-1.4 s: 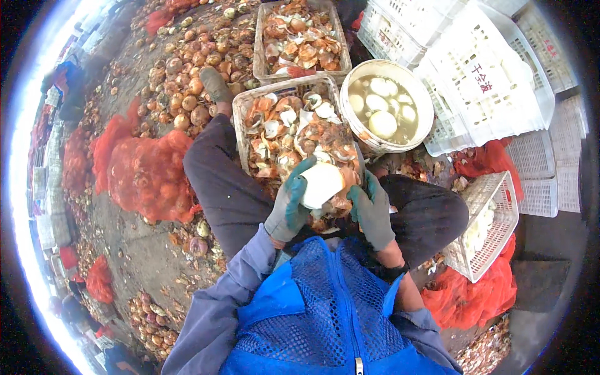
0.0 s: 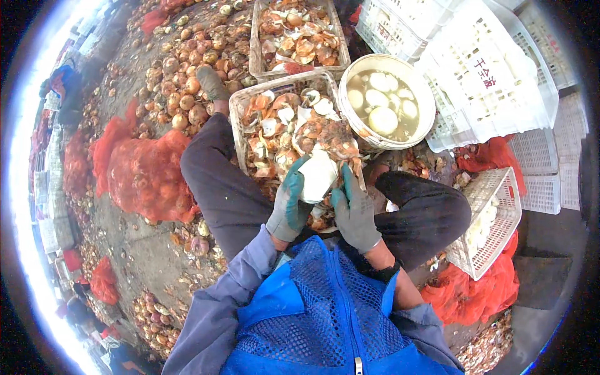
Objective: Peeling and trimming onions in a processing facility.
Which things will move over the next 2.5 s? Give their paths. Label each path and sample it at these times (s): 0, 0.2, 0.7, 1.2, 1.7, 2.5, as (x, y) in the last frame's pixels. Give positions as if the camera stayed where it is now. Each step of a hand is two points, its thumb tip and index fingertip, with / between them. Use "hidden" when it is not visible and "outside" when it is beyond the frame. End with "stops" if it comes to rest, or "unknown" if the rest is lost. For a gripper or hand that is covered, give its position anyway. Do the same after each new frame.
partly peeled white onion: (318, 177) (317, 180) (326, 191) (334, 186) (327, 190) (311, 177)
small metal knife: hidden hidden (355, 168) (370, 158) (363, 159) (340, 182)
left hand: (296, 174)/(311, 157) (294, 175)/(309, 159) (302, 181)/(321, 164) (315, 176)/(319, 164) (309, 177)/(321, 164) (308, 175)/(297, 156)
right hand: (337, 193)/(347, 167) (342, 188)/(347, 164) (351, 174)/(338, 182) (357, 172)/(354, 181) (350, 177)/(349, 186) (347, 204)/(348, 197)

